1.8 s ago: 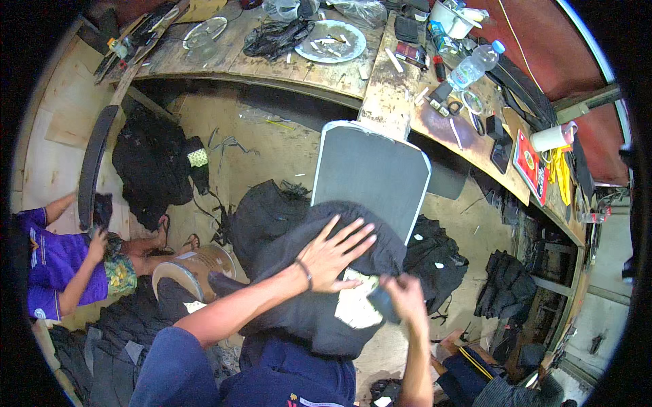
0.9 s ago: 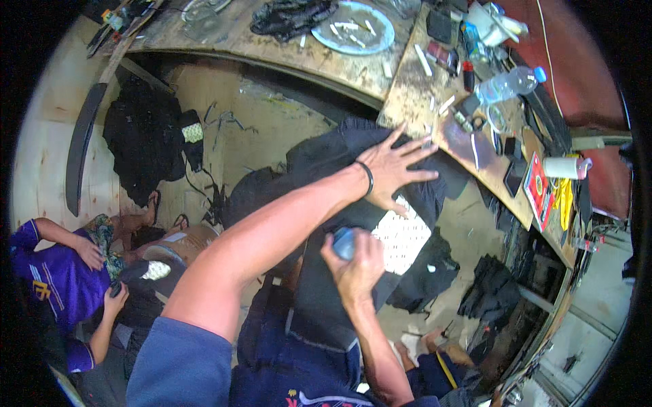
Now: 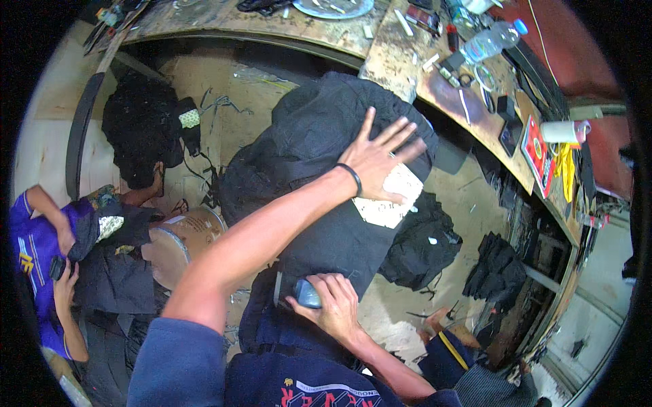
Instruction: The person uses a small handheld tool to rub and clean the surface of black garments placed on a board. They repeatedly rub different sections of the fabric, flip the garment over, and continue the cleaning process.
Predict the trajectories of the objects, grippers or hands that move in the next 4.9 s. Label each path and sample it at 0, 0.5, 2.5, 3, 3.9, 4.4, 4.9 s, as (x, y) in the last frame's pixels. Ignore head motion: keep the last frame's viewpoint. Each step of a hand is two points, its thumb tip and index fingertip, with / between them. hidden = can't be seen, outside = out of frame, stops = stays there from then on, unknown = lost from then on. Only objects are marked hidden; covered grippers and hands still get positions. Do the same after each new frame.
small blue handheld rubbing block: (308, 293) (342, 235) (434, 143) (425, 139) (339, 181) (349, 189) (370, 193)
black shorts with patterned pocket: (331, 203) (332, 186) (363, 171) (350, 173) stops
left hand: (400, 192)/(425, 138) (402, 175)/(414, 109) (377, 131)/(339, 85) (376, 156)/(350, 143) (387, 131)/(353, 71) (387, 124)/(348, 83) (385, 123)/(346, 81)
right hand: (298, 293)/(314, 275) (327, 236)/(343, 225) (409, 140)/(446, 143) (401, 133)/(439, 133) (326, 190)/(344, 165) (330, 215)/(346, 195) (345, 219)/(363, 204)

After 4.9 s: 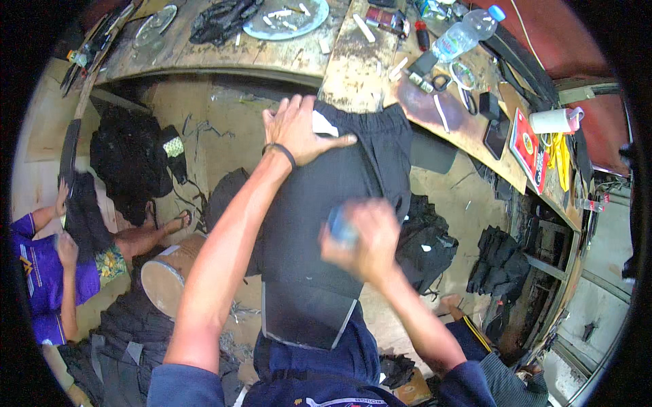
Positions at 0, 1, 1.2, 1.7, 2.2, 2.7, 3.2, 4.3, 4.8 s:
small blue handheld rubbing block: (341, 226) (381, 249) (345, 356) (414, 338) (401, 338) (385, 338) (365, 336) (358, 274) (290, 305)
black shorts with patterned pocket: (331, 198) (329, 202) (306, 334) (418, 265) stops
black shorts with patterned pocket: (229, 201) (229, 201) (229, 201) (229, 201) (254, 218) (252, 246) (302, 305) (318, 209) (322, 234)
left hand: (353, 145)/(309, 103) (277, 234)/(273, 207) (285, 351)/(280, 323) (360, 327)/(352, 304) (256, 220)/(257, 208) (277, 291)/(281, 278) (269, 291)/(248, 295) (343, 238)/(334, 215) (343, 216)/(335, 193)
right hand: (319, 254)/(334, 239) (386, 228)/(373, 227) (345, 336)/(340, 330) (428, 331)/(442, 327) (348, 344)/(357, 332) (321, 339)/(329, 323) (354, 320)/(356, 316) (356, 262)/(369, 252) (274, 305)/(293, 291)

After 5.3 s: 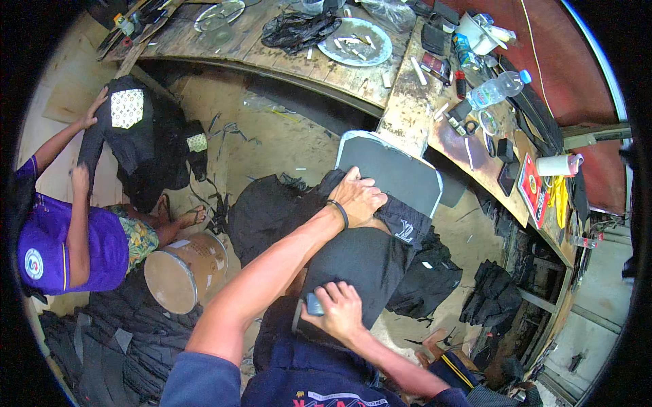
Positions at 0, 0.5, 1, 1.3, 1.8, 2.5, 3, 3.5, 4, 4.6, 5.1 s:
small blue handheld rubbing block: (315, 303) (345, 283) (373, 278) (363, 283) (392, 292) (383, 248) (378, 243) (338, 304) (320, 287) (429, 239) (396, 279)
black shorts with patterned pocket: (357, 249) (356, 255) (327, 277) (318, 319) (354, 320) (384, 230) (368, 232) (356, 242) (355, 237) (354, 245) (364, 282)
left hand: (381, 222)/(372, 205) (383, 225)/(372, 203) (387, 223)/(377, 183) (309, 288)/(305, 273) (351, 279)/(310, 229) (398, 209)/(389, 147) (401, 208)/(389, 145) (404, 209)/(408, 153) (407, 211)/(416, 159) (412, 211)/(418, 159) (312, 266)/(312, 254)
right hand: (307, 289)/(325, 282) (331, 291)/(347, 286) (344, 279)/(370, 266) (331, 281)/(378, 256) (365, 285)/(406, 282) (373, 243)/(392, 231) (363, 265)/(376, 262) (333, 282)/(345, 277) (315, 284)/(326, 278) (410, 238)/(433, 223) (398, 267)/(404, 265)

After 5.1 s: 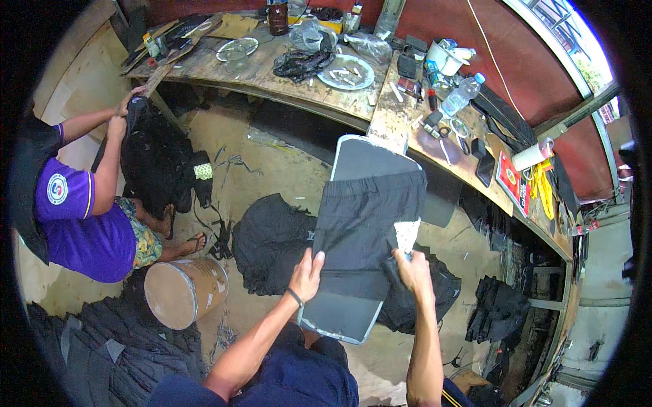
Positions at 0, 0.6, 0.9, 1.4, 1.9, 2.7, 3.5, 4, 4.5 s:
small blue handheld rubbing block: (395, 269) (356, 351) (412, 246) (347, 250) (319, 303) (342, 315) (316, 264) (409, 201) (409, 206)
black shorts with patterned pocket: (365, 234) (325, 294) (342, 226) (337, 222) (342, 235) (347, 245) (363, 275) (365, 235) (357, 240)
left hand: (316, 259)/(315, 253) (317, 328)/(331, 289) (378, 240)/(390, 186) (389, 240)/(412, 196) (390, 236)/(409, 194) (390, 233)/(408, 191) (315, 277)/(295, 249) (357, 221)/(340, 187) (365, 231)/(344, 228)
right hand: (395, 253)/(401, 257) (360, 323)/(364, 329) (420, 227)/(413, 243) (331, 266)/(351, 243) (315, 301)/(329, 273) (339, 311)/(354, 287) (298, 277)/(328, 252) (398, 196)/(416, 197) (400, 201)/(417, 201)

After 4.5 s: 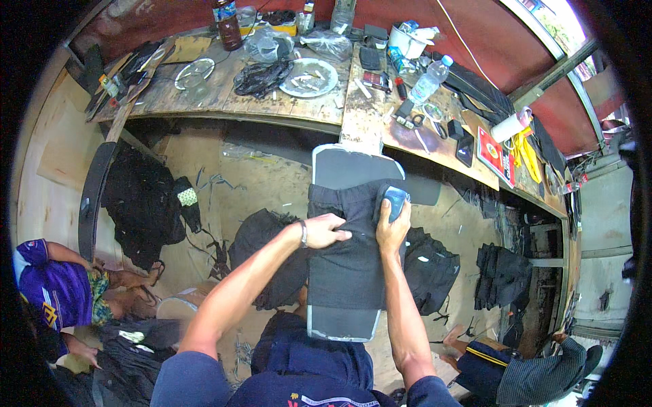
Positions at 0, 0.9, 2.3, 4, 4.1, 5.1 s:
small blue handheld rubbing block: (394, 202) (333, 266) (393, 317) (423, 198) (427, 201) (347, 284)
black shorts with patterned pocket: (348, 246) (359, 239) (346, 294) (364, 251) (364, 249) (363, 241)
left hand: (355, 238)/(334, 237) (361, 224)/(344, 161) (296, 300)/(294, 288) (360, 207)/(338, 165) (360, 210)/(339, 164) (359, 201)/(340, 153)
right hand: (384, 200)/(402, 196) (321, 273)/(333, 248) (383, 319)/(394, 309) (412, 196)/(428, 189) (413, 202)/(430, 196) (338, 276)/(348, 262)

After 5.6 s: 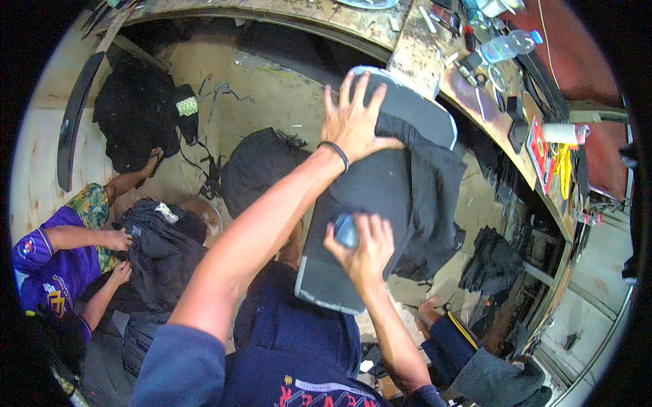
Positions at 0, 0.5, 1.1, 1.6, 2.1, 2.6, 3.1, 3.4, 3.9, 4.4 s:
small blue handheld rubbing block: (346, 230) (387, 274) (425, 305) (380, 318) (316, 330) (415, 248) (404, 205) (416, 207) (356, 196) (381, 156)
black shorts with patterned pocket: (382, 198) (341, 242) (433, 239) stops
black shorts with white logo: (260, 171) (260, 171) (260, 171) (271, 182) (267, 298) (353, 267) (367, 170) (371, 175) (369, 161) (369, 160)
left hand: (398, 147)/(385, 85) (319, 260)/(306, 233) (380, 297)/(375, 265) (290, 163)/(293, 151) (295, 331)/(295, 328) (390, 184)/(373, 167) (425, 173)/(436, 137) (404, 163)/(393, 138) (416, 141)/(410, 107) (415, 130)/(405, 107)
right hand: (339, 224)/(359, 216) (389, 257)/(382, 249) (439, 301)/(451, 308) (361, 319)/(376, 313) (314, 334)/(319, 312) (408, 246)/(431, 230) (419, 192)/(425, 191) (421, 198)/(427, 194) (339, 198)/(362, 183) (358, 189)/(378, 173)

